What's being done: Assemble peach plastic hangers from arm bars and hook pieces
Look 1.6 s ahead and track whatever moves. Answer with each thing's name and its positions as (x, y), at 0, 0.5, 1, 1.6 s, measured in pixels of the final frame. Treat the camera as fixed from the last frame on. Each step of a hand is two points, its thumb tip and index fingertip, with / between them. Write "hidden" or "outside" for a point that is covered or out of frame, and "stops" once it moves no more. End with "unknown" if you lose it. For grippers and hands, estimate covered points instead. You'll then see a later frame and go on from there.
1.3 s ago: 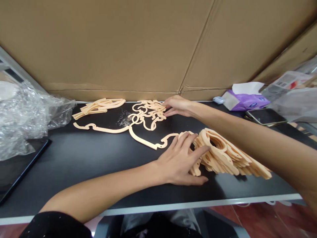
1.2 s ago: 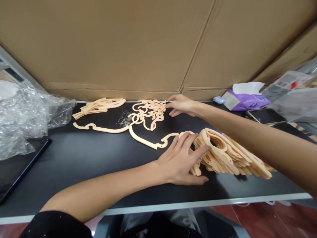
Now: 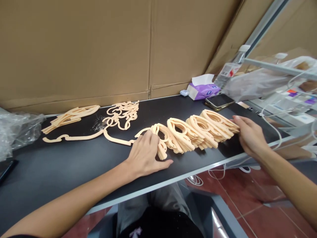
left hand: (169, 161)/(157, 145) (169, 158)/(157, 145) (170, 157)/(159, 144) (169, 151)/(159, 139)
right hand: (232, 119)/(232, 118) (235, 118)/(240, 118) (240, 118)/(241, 115) (239, 117)/(240, 114)

